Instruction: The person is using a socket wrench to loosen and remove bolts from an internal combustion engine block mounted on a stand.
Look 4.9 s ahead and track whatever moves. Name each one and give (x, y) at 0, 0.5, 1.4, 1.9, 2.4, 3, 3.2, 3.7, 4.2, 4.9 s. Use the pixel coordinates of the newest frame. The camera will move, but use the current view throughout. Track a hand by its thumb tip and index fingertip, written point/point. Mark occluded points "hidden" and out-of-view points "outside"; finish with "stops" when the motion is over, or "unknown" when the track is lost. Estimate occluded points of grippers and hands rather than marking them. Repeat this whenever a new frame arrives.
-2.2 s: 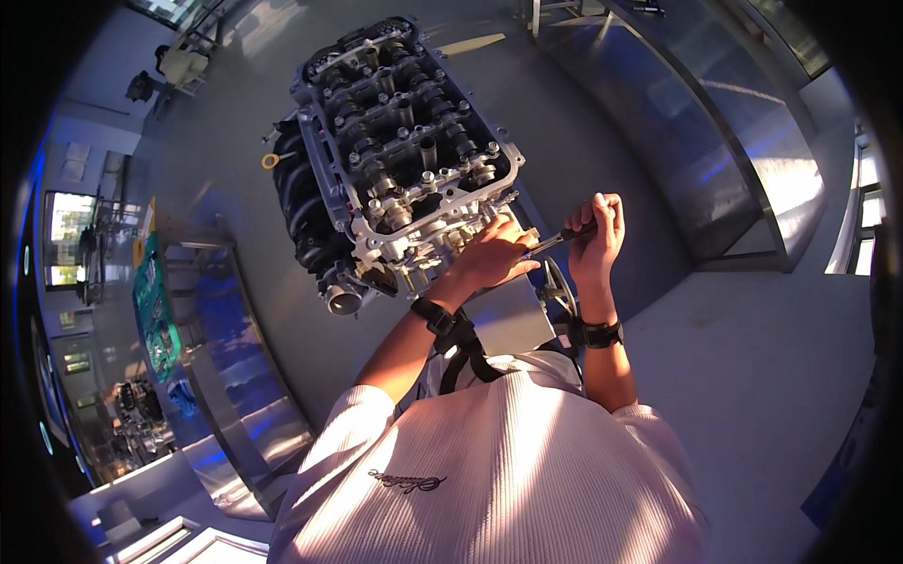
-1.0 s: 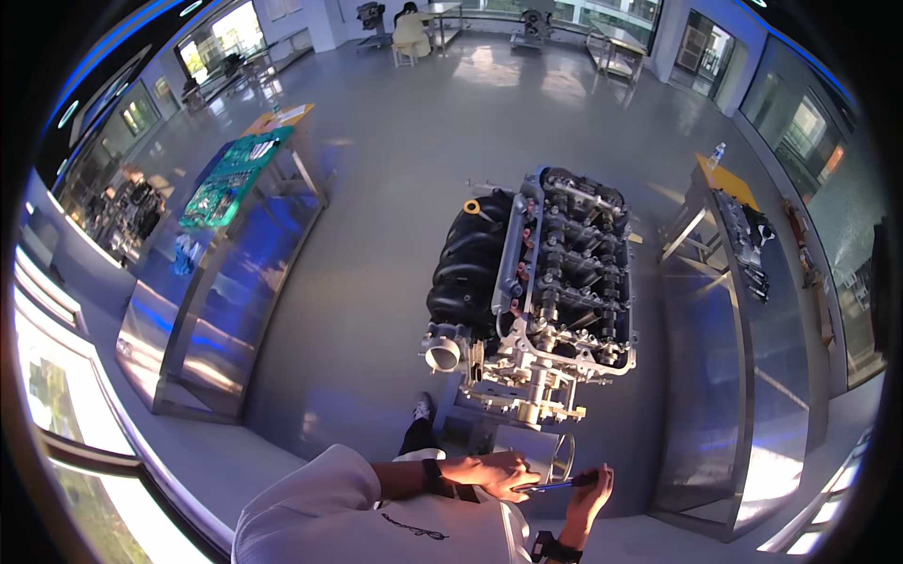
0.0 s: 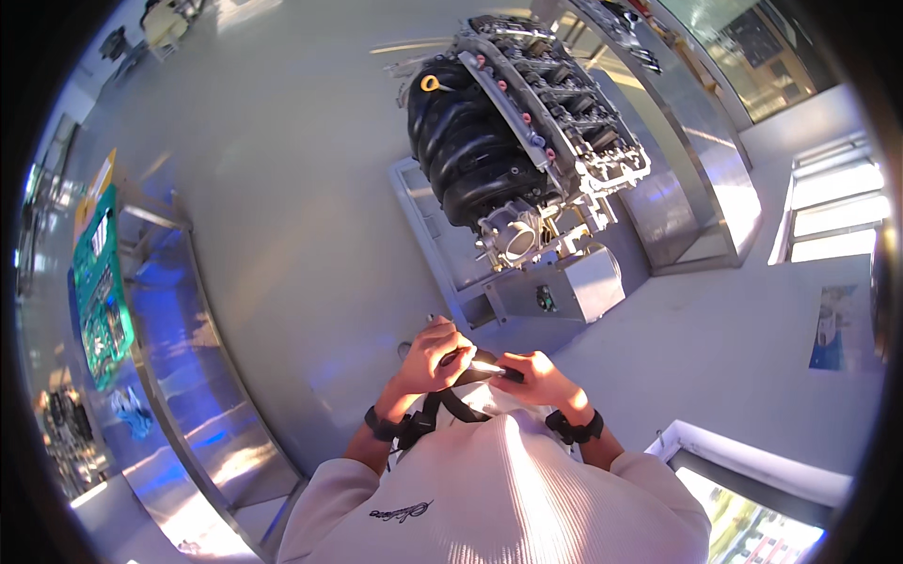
chrome socket wrench with black grip: (484, 368) (452, 309) (434, 303) (401, 328) (398, 298) (565, 215) (578, 207) (569, 199) (564, 196) (550, 150)
left hand: (472, 352)/(468, 352) (435, 285)/(436, 280) (427, 276)/(429, 280) (393, 309)/(395, 313) (386, 287)/(385, 280) (544, 189)/(545, 177) (561, 182)/(555, 170) (545, 177)/(541, 166) (535, 170)/(542, 155) (521, 168)/(516, 155)
right hand: (497, 385)/(504, 372) (466, 327)/(479, 327) (435, 322)/(446, 321) (399, 332)/(413, 331) (410, 308)/(419, 305) (570, 239)/(577, 249) (587, 224)/(590, 239) (585, 215)/(590, 223) (575, 215)/(576, 224) (586, 124)/(568, 140)

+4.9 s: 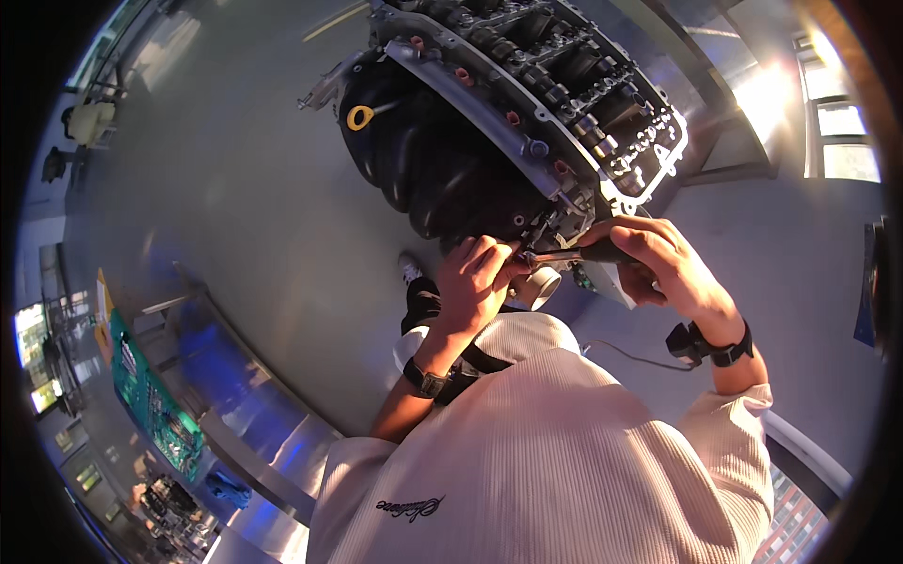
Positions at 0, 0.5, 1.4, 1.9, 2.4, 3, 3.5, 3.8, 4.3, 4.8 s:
chrome socket wrench with black grip: (567, 255) (549, 309) (440, 250) (481, 214) (466, 232) (474, 210) (390, 161) (432, 175) (419, 131) (416, 128)
left hand: (527, 267)/(516, 251) (505, 296)/(498, 271) (397, 244)/(391, 210) (426, 195)/(432, 174) (419, 194)/(430, 175) (427, 207)/(430, 179) (441, 212)/(416, 192) (411, 216)/(403, 187) (366, 132)/(386, 109) (360, 119)/(381, 99)
right hand: (626, 230)/(595, 250) (626, 331)/(589, 312) (515, 270)/(505, 261) (547, 240)/(534, 247) (507, 260)/(506, 273) (524, 210)/(543, 233) (341, 114)/(352, 98) (459, 107)/(472, 112) (483, 135)/(480, 139) (491, 132)/(491, 160)

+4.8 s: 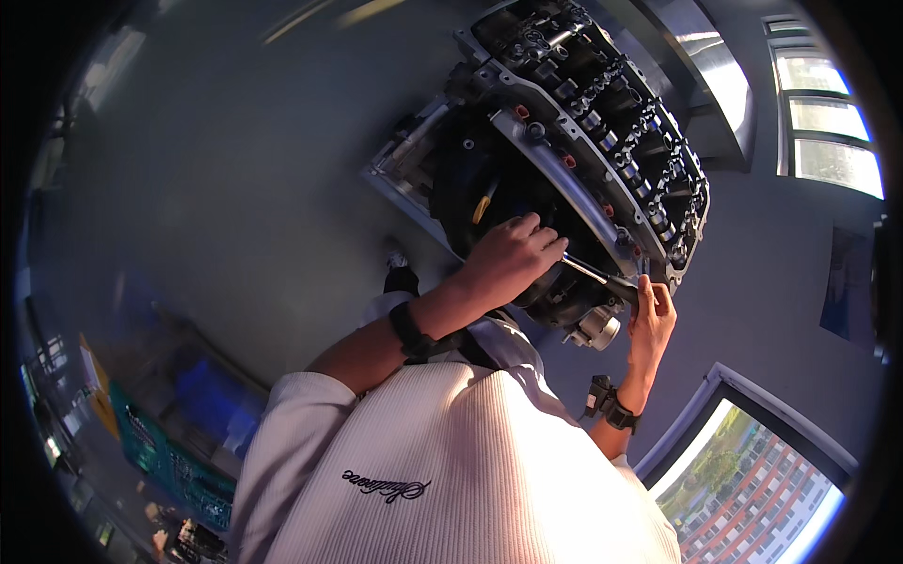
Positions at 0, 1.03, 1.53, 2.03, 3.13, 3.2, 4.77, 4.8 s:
chrome socket wrench with black grip: (594, 274) (582, 279) (565, 266) (590, 280) (517, 188) (509, 168) (518, 56) (518, 55)
left hand: (546, 259)/(569, 241) (543, 282)/(543, 261) (520, 284)/(523, 268) (545, 261)/(568, 247) (445, 186)/(471, 158) (437, 161)/(467, 135) (479, 100)/(470, 72) (479, 101)/(470, 74)
right hand: (647, 283)/(643, 305) (645, 216)/(649, 242) (626, 226)/(635, 253) (639, 292)/(630, 305) (642, 204)/(626, 215) (627, 185)/(614, 197) (596, 11)/(590, 32) (608, 12)/(598, 33)

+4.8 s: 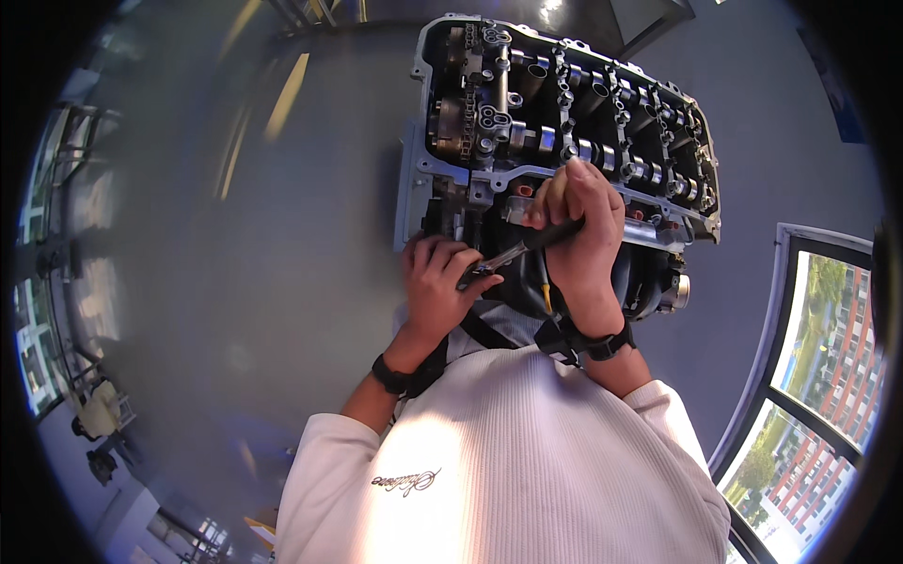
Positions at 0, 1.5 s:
chrome socket wrench with black grip: (514, 252) (497, 282)
left hand: (501, 282)/(475, 260) (497, 296)/(505, 271)
right hand: (574, 169)/(579, 209) (324, 281)/(340, 270)

